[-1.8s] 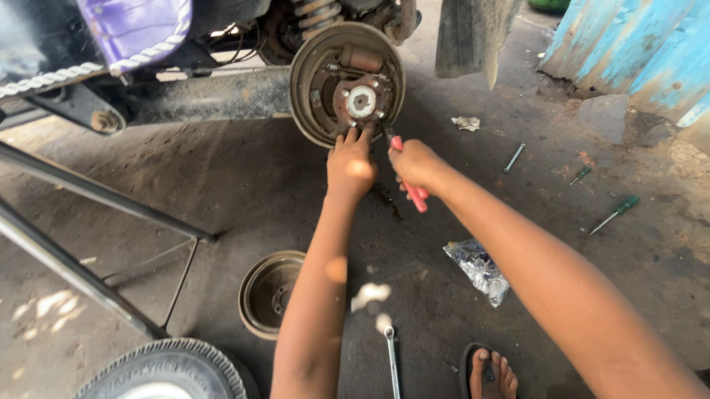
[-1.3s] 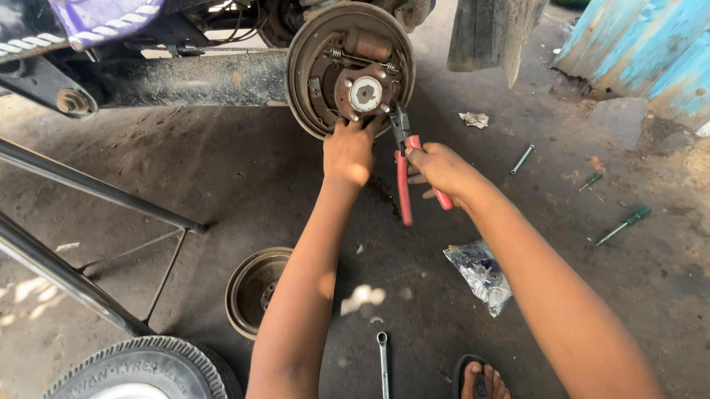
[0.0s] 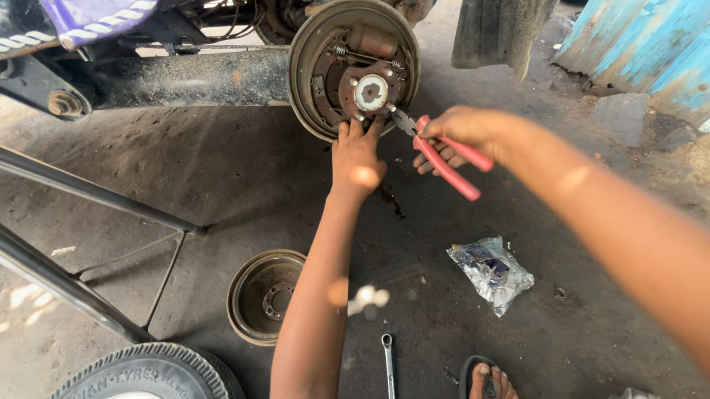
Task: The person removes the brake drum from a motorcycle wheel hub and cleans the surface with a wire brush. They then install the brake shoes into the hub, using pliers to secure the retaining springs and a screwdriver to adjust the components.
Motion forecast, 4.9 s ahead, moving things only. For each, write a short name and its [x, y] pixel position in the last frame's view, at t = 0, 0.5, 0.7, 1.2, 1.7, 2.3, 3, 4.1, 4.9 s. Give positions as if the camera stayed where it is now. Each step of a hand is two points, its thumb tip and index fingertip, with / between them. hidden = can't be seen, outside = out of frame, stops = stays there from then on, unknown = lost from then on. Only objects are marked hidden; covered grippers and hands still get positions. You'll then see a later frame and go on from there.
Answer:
red-handled pliers: [437, 150] [446, 144] [442, 147] [439, 150] [442, 157] [415, 129] [442, 210] [425, 164] [417, 160]
left hand: [373, 165]/[380, 115] [373, 162]/[381, 115] [375, 163]/[385, 115] [376, 158]/[387, 115] [378, 152]/[386, 131] [372, 143]/[381, 130] [376, 149]/[384, 127] [381, 158]/[386, 119] [390, 152]/[388, 118]
right hand: [421, 131]/[417, 148] [416, 132]/[425, 144] [416, 131]/[424, 148] [418, 131]/[420, 150] [418, 136]/[424, 153] [433, 156]/[432, 149] [418, 198]/[428, 210] [427, 135]/[416, 158] [424, 139]/[402, 136]

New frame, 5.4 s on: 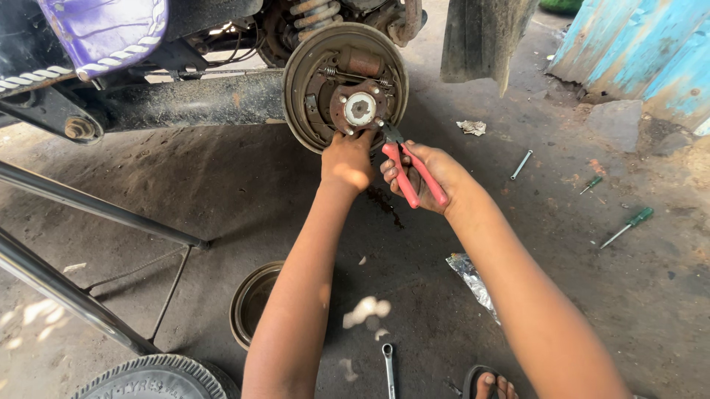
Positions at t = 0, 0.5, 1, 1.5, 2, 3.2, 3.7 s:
red-handled pliers: [407, 163] [410, 165] [439, 244] [429, 277] [417, 298] [406, 308] [406, 308]
left hand: [367, 162]/[373, 129] [359, 156]/[372, 129] [364, 171]/[366, 140] [363, 180]/[355, 137] [305, 208]/[311, 198] [317, 290]/[295, 298] [313, 290]/[282, 296]
right hand: [408, 141]/[386, 154] [407, 141]/[397, 162] [445, 219]/[426, 235] [429, 258]/[419, 268] [415, 316]/[425, 311] [352, 310]/[356, 297] [379, 252]/[387, 242]

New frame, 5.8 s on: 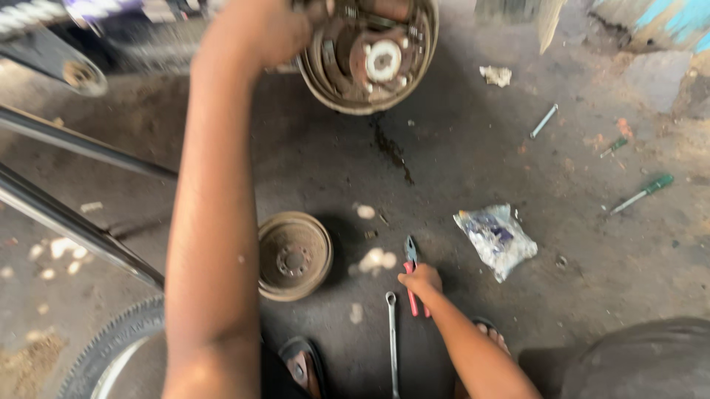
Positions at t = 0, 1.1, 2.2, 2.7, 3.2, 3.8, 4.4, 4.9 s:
red-handled pliers: [414, 275] [342, 119] [350, 123] [348, 126] [349, 121] [352, 132] [357, 140] [356, 123]
small metal retaining clip: [328, 52] [328, 52] [332, 39] [342, 37] [348, 39] [346, 41] [346, 45] [346, 35]
left hand: [315, 10]/[303, 3] [332, 100]/[331, 109] [350, 109]/[337, 114] [339, 103]/[331, 114] [342, 101]/[334, 113] [353, 108]/[340, 114] [353, 101]/[342, 110] [337, 84]/[337, 74]
right hand: [399, 277]/[413, 270] [346, 131]/[330, 122] [351, 120]/[335, 123] [346, 126]/[339, 144] [335, 137]/[333, 136] [349, 132]/[336, 145] [361, 120]/[345, 137] [352, 112]/[345, 122]

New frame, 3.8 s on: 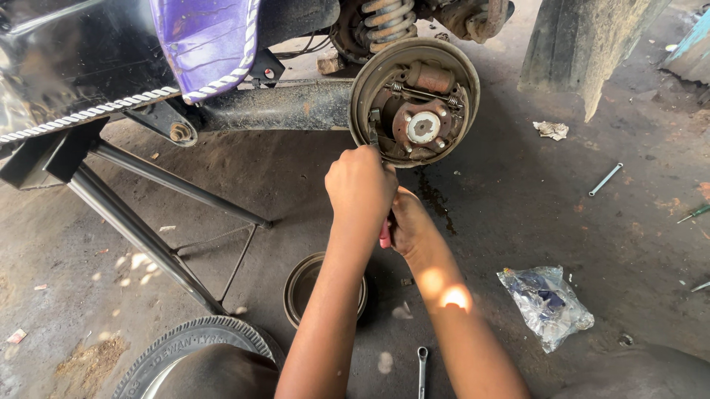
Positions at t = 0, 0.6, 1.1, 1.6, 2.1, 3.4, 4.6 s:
red-handled pliers: [380, 188] [384, 195] [385, 180] [380, 180] [390, 175] [417, 304] [411, 323]
pair of brake shoes with spring: [417, 104] [417, 104] [417, 104] [417, 104] [417, 104] [417, 104] [388, 104]
left hand: [385, 165]/[372, 170] [385, 160]/[375, 166] [370, 145]/[372, 136] [382, 149]/[387, 171] [374, 157]/[393, 157] [401, 273]/[405, 284] [357, 142]/[367, 95]
right hand: [381, 185]/[368, 196] [392, 176]/[376, 190] [382, 170]/[376, 178] [382, 165]/[379, 182] [379, 184]/[388, 184] [419, 298]/[417, 302] [388, 116]/[384, 100]

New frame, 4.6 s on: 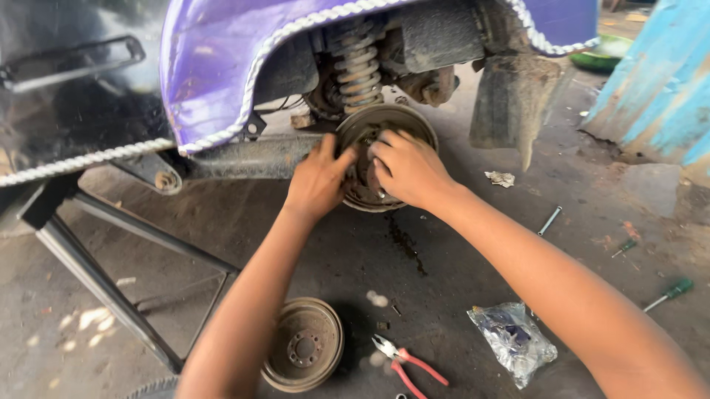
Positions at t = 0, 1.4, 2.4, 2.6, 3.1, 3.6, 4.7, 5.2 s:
pair of brake shoes with spring: [372, 155] [374, 157] [386, 159] stops
left hand: [347, 188]/[357, 148] [344, 228]/[347, 206] [372, 227]/[374, 219] [356, 172]/[335, 171] [356, 175]/[337, 168] [359, 175]/[338, 158] [357, 162]/[343, 147] [359, 147]/[347, 134]
right hand: [377, 166]/[373, 153] [392, 198]/[379, 161] [419, 167]/[419, 137] [431, 153]/[437, 154] [424, 167]/[426, 169] [424, 166]/[425, 169] [426, 151]/[428, 149] [418, 149]/[431, 142]

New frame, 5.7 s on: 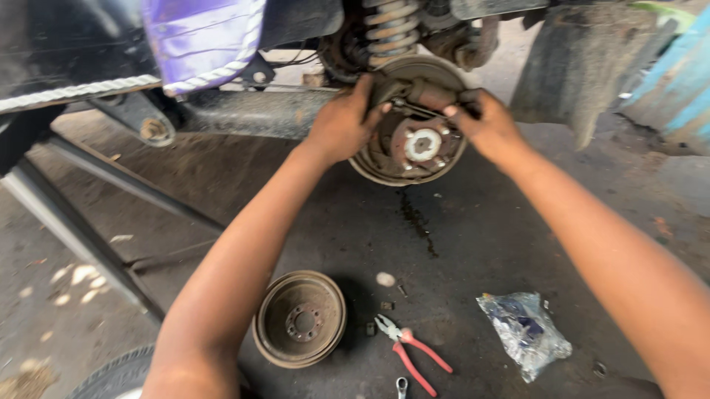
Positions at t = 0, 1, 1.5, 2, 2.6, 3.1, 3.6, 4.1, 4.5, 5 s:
left hand: [386, 107]/[373, 81] [383, 111]/[392, 81] [385, 110]/[394, 81] [386, 109]/[391, 78] [398, 97]/[401, 83] [399, 96]/[397, 86] [397, 102]/[394, 90] [377, 113]/[359, 87] [371, 144]/[350, 107] [369, 150]/[352, 107]
right hand: [447, 111]/[455, 101] [448, 116]/[457, 101] [452, 116]/[459, 101] [449, 115]/[457, 103] [451, 117]/[453, 105] [447, 113]/[447, 105] [446, 119]/[451, 103] [445, 150]/[448, 139] [439, 167]/[456, 141] [437, 169]/[452, 144]

